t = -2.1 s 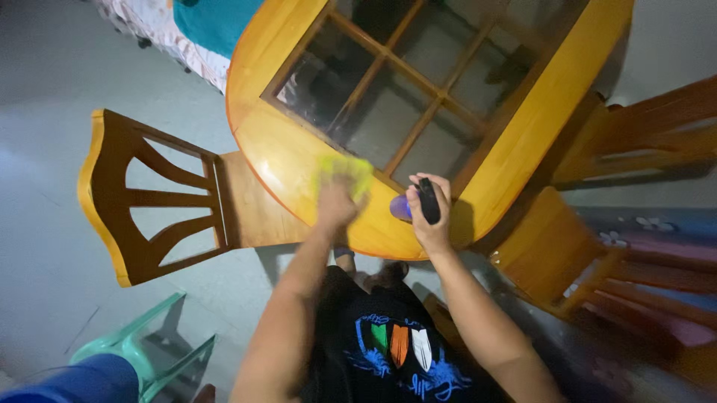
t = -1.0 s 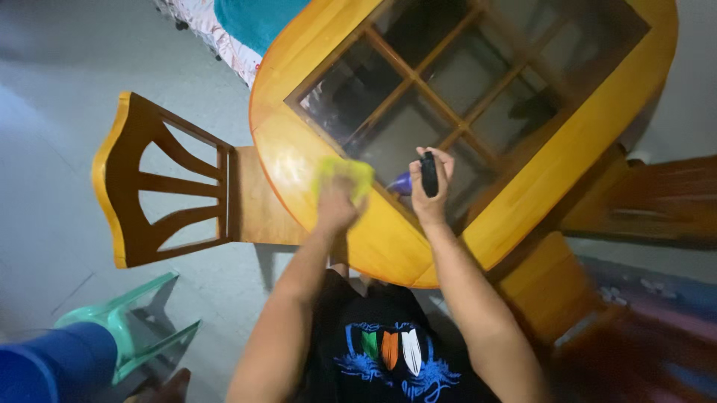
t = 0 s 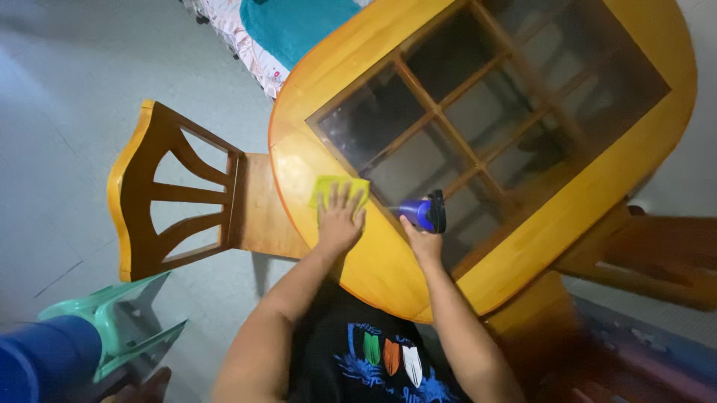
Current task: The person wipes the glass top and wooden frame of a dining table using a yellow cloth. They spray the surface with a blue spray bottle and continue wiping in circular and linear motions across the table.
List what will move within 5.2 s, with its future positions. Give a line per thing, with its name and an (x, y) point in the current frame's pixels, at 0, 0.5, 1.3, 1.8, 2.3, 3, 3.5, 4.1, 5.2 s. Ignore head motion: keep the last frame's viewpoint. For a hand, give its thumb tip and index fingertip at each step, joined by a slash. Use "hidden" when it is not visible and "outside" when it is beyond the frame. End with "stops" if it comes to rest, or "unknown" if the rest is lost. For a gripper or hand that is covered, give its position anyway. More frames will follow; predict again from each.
yellow cloth: (339, 196) (291, 184) (309, 148) (319, 91) (306, 113) (350, 164) (340, 150) (321, 171) (326, 60)
blue spray bottle: (422, 213) (407, 166) (405, 180) (404, 185) (415, 162) (427, 141) (428, 146) (432, 130) (433, 55)
left hand: (360, 211)/(356, 186) (313, 194)/(302, 174) (330, 169)/(325, 142) (341, 99)/(339, 76) (328, 121)/(319, 98) (374, 168)/(364, 149) (362, 147)/(346, 133) (343, 160)/(321, 153) (350, 54)/(333, 41)
right hand: (403, 217)/(421, 201) (386, 175)/(398, 171) (384, 185)/(395, 190) (387, 194)/(410, 173) (402, 173)/(435, 141) (420, 132)/(422, 116) (420, 136)/(419, 121) (427, 128)/(418, 104) (420, 9)/(411, 32)

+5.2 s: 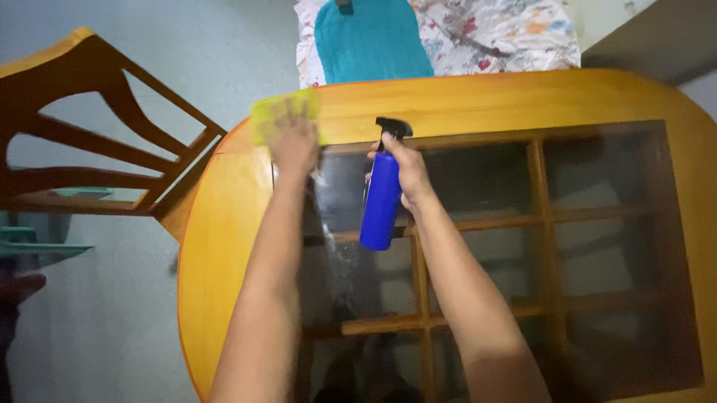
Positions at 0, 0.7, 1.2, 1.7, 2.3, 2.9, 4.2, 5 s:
yellow cloth: (287, 119) (329, 103) (471, 104) (440, 95) (377, 89) (346, 92) (310, 123) (259, 117)
blue spray bottle: (383, 188) (464, 166) (572, 191) (585, 183) (550, 176) (526, 110) (530, 110) (532, 110)
left hand: (317, 126)/(307, 103) (355, 109)/(344, 84) (488, 117)/(482, 88) (468, 111)/(455, 84) (411, 98)/(392, 70) (383, 97)/(359, 73) (336, 117)/(315, 93) (288, 96)/(254, 91)
right hand: (388, 135)/(375, 148) (489, 118)/(467, 126) (603, 158)/(577, 147) (592, 180)/(599, 152) (522, 184)/(561, 157) (487, 128)/(510, 118) (489, 129)/(509, 122) (490, 130)/(516, 118)

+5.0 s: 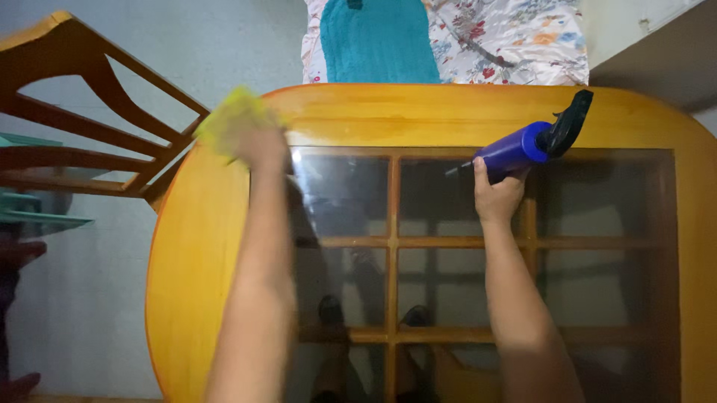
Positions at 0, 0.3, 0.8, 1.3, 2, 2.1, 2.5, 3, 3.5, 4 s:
yellow cloth: (240, 125) (370, 131) (375, 109) (344, 105) (339, 124) (373, 127) (308, 106) (351, 127) (226, 158) (204, 170)
blue spray bottle: (527, 146) (531, 148) (527, 146) (527, 144) (521, 148) (525, 144) (526, 146) (527, 142) (528, 138) (478, 172)
left hand: (271, 105)/(236, 97) (392, 147)/(395, 120) (409, 122)/(396, 92) (382, 111)/(356, 79) (371, 135)/(352, 105) (405, 142)/(395, 107) (343, 115)/(320, 83) (380, 141)/(371, 110) (258, 164)/(238, 138) (236, 170)/(212, 148)
right hand: (479, 162)/(509, 150) (481, 162)/(509, 152) (479, 164)/(506, 154) (478, 160)/(501, 154) (476, 161)/(504, 151) (477, 162)/(502, 154) (478, 161)/(507, 151) (477, 159)/(502, 151) (478, 156)/(502, 151) (429, 196)/(453, 188)

